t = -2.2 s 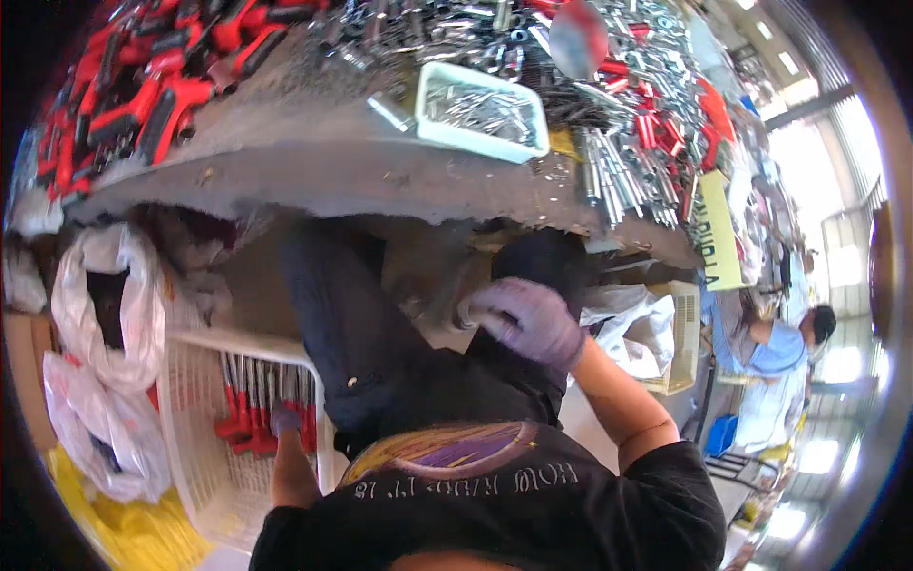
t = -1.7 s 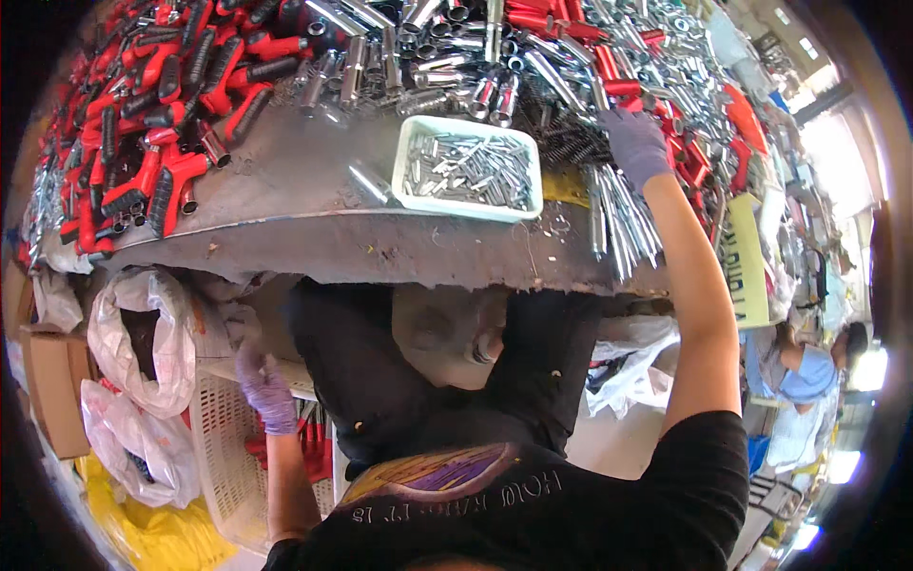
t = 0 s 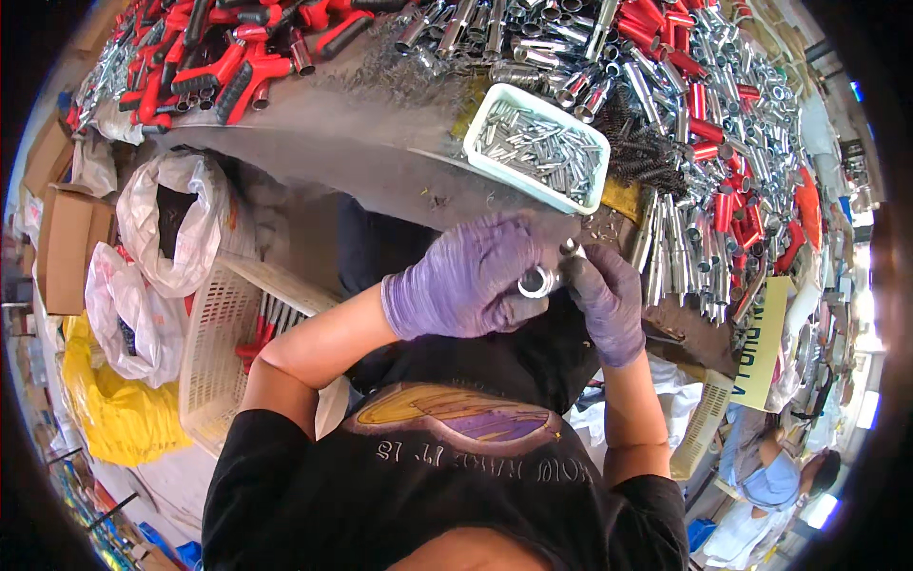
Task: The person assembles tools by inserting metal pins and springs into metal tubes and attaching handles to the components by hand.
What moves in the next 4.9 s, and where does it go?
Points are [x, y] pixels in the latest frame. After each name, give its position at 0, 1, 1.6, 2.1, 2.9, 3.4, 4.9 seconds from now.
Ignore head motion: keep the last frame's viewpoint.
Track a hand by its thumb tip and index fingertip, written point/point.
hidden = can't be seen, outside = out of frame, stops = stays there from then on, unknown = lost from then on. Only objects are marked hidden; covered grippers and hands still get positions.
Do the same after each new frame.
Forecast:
slotted steel inner rod: [549, 271] [414, 256] [393, 244] [386, 208] [413, 132] [434, 182] [443, 255]
chrome outer tube: hidden hidden hidden hidden hidden [484, 80] [467, 197]
left hand: [542, 299]/[548, 262] [430, 230]/[455, 230] [369, 265]/[409, 255] [380, 210]/[397, 217] [402, 140]/[416, 131] [425, 164]/[446, 170] [458, 231]/[477, 216]
right hand: [571, 263]/[560, 259] [421, 229]/[448, 204] [393, 133]/[424, 114] [484, 79]/[487, 72] [477, 45]/[450, 48] [513, 25]/[505, 4] [510, 183]/[501, 173]

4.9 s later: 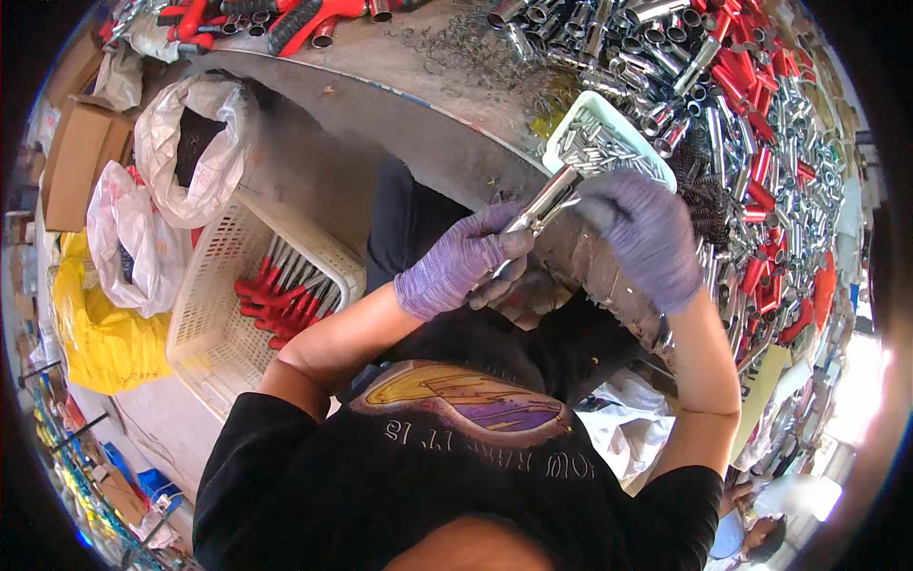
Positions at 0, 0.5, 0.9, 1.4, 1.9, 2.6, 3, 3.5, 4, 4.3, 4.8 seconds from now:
slotted steel inner rod: [502, 257] [503, 279] [504, 293] [505, 312] [515, 319] hidden hidden hidden hidden hidden hidden
chrome outer tube: [542, 204] [556, 222] [571, 284] [556, 256] [585, 262] [587, 287] [596, 273] [587, 253] [578, 233] [573, 221] [563, 202]
red metal sleeve: [760, 196] [760, 196] [760, 196] [760, 196] [738, 235] [678, 263] [667, 258] [636, 249] [604, 198] [612, 199] [620, 201]
black coil spring: hidden hidden hidden hidden hidden hidden hidden hidden hidden [768, 224] [679, 200]
left hand: [528, 238]/[543, 224] [564, 255]/[566, 220] [566, 314]/[585, 267] [551, 275]/[550, 260] [579, 279]/[577, 263] [592, 314]/[587, 282] [591, 303]/[581, 255] [614, 282]/[612, 213] [582, 227]/[584, 167] [585, 229]/[591, 174] [576, 235]/[587, 179]
right hand: [593, 206]/[586, 192] [576, 250]/[581, 217] [587, 299]/[597, 269] [739, 220]/[737, 198] [746, 262]/[755, 226] [645, 291]/[688, 231] [657, 272]/[661, 239] [638, 275]/[651, 234] [726, 224]/[738, 204] [762, 226]/[775, 208] [660, 211]/[669, 182]

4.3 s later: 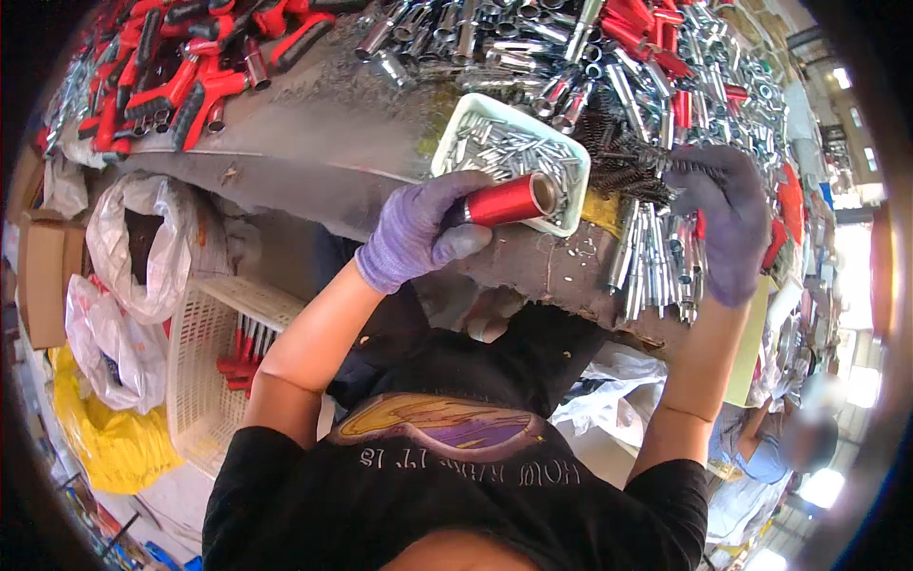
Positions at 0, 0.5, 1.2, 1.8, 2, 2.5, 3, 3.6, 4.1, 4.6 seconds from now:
chrome outer tube: [477, 235] [462, 219] [469, 221] [475, 223] [497, 226] [510, 237] [516, 250] [513, 235] [505, 256] [519, 263]
red metal sleeve: [508, 201] [517, 201] [442, 164] [533, 216] [555, 221] [569, 245] [569, 256] [564, 242] [555, 260] [566, 279]
black coil spring: [695, 168] [561, 187] [467, 113] [593, 218] [612, 223] hidden hidden hidden hidden hidden
red and black pistol-grip handle: hidden [291, 4] [302, 7] [661, 180] [698, 229] [656, 269] [660, 266] [650, 250] [640, 273] [639, 333]
left hand: [490, 240]/[482, 183] [482, 248]/[481, 188] [451, 213]/[442, 168] [498, 258]/[491, 206] [512, 256]/[511, 211] [522, 271]/[529, 227] [522, 269]/[533, 235] [516, 256]/[513, 221] [514, 276]/[519, 229] [502, 267]/[512, 240]
right hand: [688, 173]/[699, 148] [543, 206]/[545, 171] [335, 7]/outside [683, 271]/[689, 163] [691, 284]/[707, 199] [653, 286]/[649, 250] [636, 286]/[648, 244] [630, 275]/[641, 233] [622, 302]/[633, 258] [624, 305]/[622, 285]

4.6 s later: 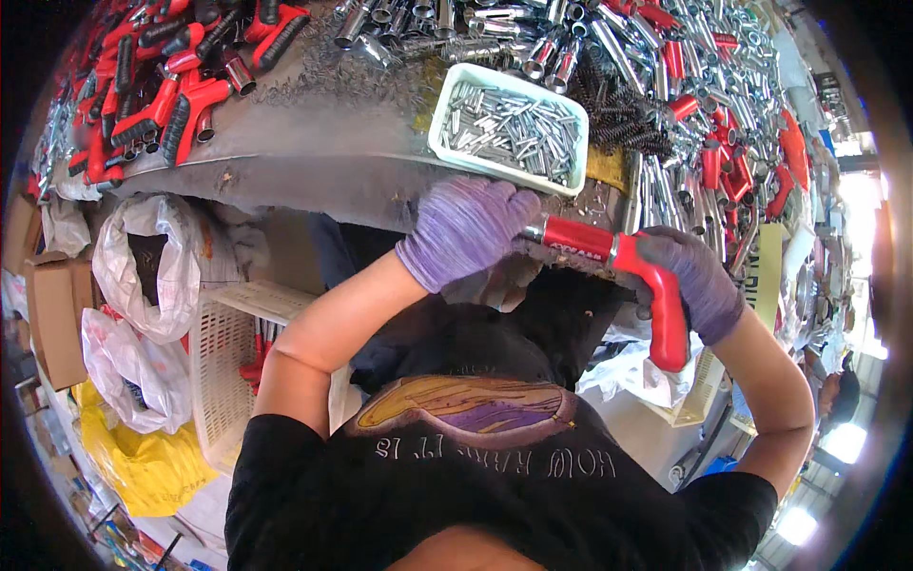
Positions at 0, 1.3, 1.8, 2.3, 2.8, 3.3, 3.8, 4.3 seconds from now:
chrome outer tube: [528, 228] [507, 228] [479, 226] [355, 152] [532, 203] [559, 223] stops
red metal sleeve: [578, 238] [561, 240] [528, 239] [469, 213] hidden hidden hidden hidden
red and black pistol-grip handle: [659, 285] [636, 265] [605, 276] [564, 279] [482, 297] [403, 275] stops
steel nozzle tube: hidden hidden hidden hidden hidden [652, 154] [615, 188] [605, 206]
left hand: [512, 235]/[518, 206] [502, 238]/[507, 207] [469, 237]/[486, 203] [354, 92]/[343, 140] [557, 217]/[546, 201] [571, 253]/[563, 217] [577, 254]/[571, 209] [569, 259]/[562, 225]
right hand: [640, 258]/[636, 240] [641, 273]/[651, 230] [608, 289]/[584, 285] [555, 329]/[527, 282] [675, 122]/[685, 117] [654, 163]/[646, 143] [605, 203]/[604, 175] [651, 126]/[654, 121]

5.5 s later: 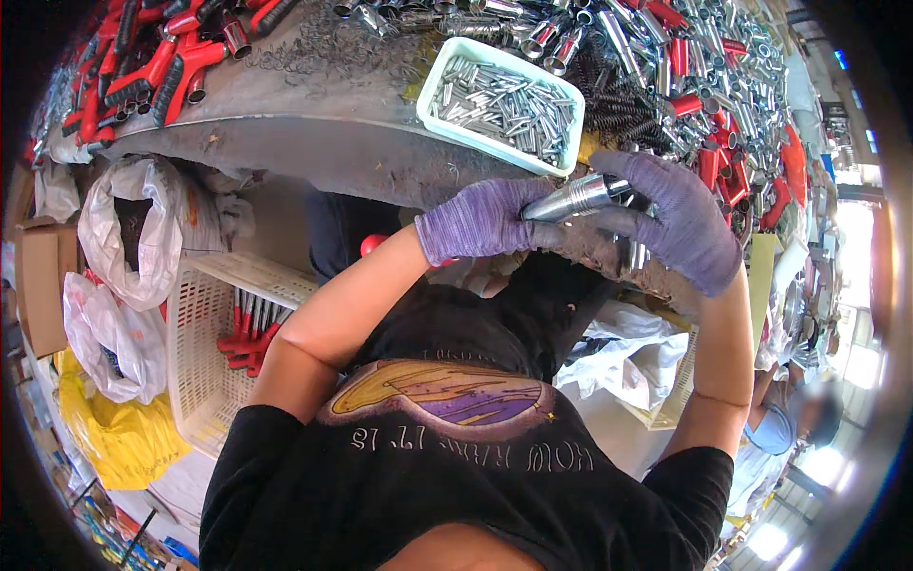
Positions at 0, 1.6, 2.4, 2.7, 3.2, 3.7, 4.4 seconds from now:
chrome outer tube: [545, 208] [543, 229] [529, 233] [526, 288] [519, 275] [458, 284] [445, 284]
red and black pistol-grip handle: [375, 246] [388, 234] [410, 243] [396, 273] [399, 293] [527, 341] [481, 311]
steel nozzle tube: [618, 187] [608, 235] [570, 247] [572, 302] [569, 271] [418, 253] hidden
ribbed steel collar: [588, 193] [601, 227] [556, 247] [553, 305] [545, 272] [430, 262] hidden
left hand: [557, 241]/[556, 202] [552, 264]/[541, 230] [544, 261]/[543, 230] [541, 330]/[542, 288] [526, 305]/[525, 271] [455, 256]/[467, 264] [468, 279]/[476, 289]
right hand: [611, 217]/[603, 163] [599, 231]/[602, 186] [539, 263]/[572, 226] [555, 324]/[569, 282] [526, 307]/[551, 263] [525, 354]/[528, 315] [470, 323]/[473, 293]

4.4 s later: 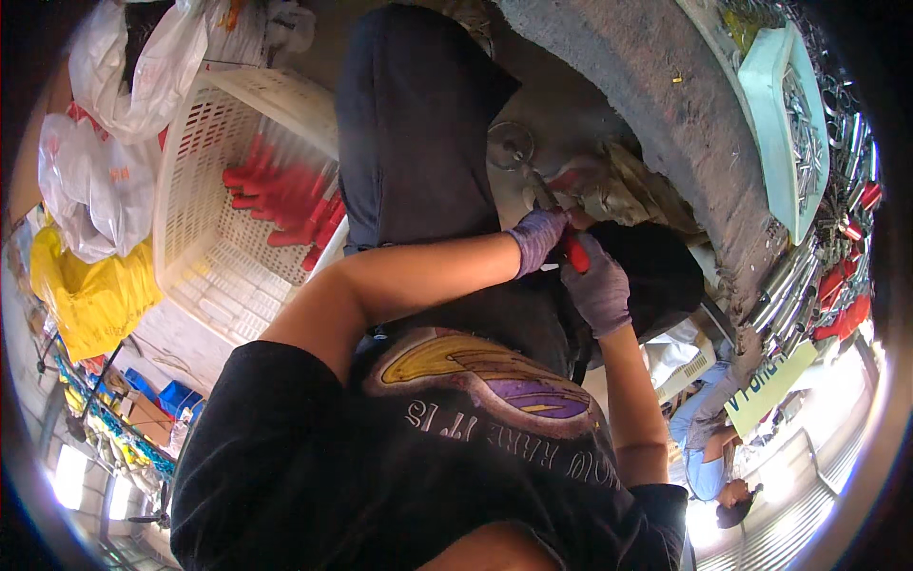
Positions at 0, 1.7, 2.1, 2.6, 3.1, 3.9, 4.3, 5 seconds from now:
chrome outer tube: [548, 203] [575, 185] [492, 162] [199, 155] hidden hidden hidden hidden
red metal sleeve: hidden [603, 245] [551, 246] [265, 196] hidden hidden hidden hidden
red and black pistol-grip handle: [576, 254] [628, 321] [594, 321] [319, 243] [243, 192] hidden hidden hidden
steel nozzle tube: hidden [549, 126] [411, 74] hidden hidden hidden hidden hidden
ribbed steel collar: hidden [557, 143] [444, 107] [158, 132] hidden hidden hidden hidden
slotted steel inner rod: hidden [780, 250] hidden hidden hidden hidden [787, 231] [815, 196]
left hand: [574, 208]/[575, 222] [529, 89]/[543, 91] outside/[412, 4] [233, 165]/[231, 153] [303, 196]/[297, 187] [305, 127]/[301, 104] [705, 323]/[712, 295] [819, 237]/[798, 199]
right hand: [564, 265]/[580, 232] [653, 297]/[631, 286] [595, 332]/[594, 273] [457, 293]/[454, 244] [523, 287]/[528, 258] [779, 242]/[790, 251] [772, 239]/[784, 248] [838, 188]/[813, 167]

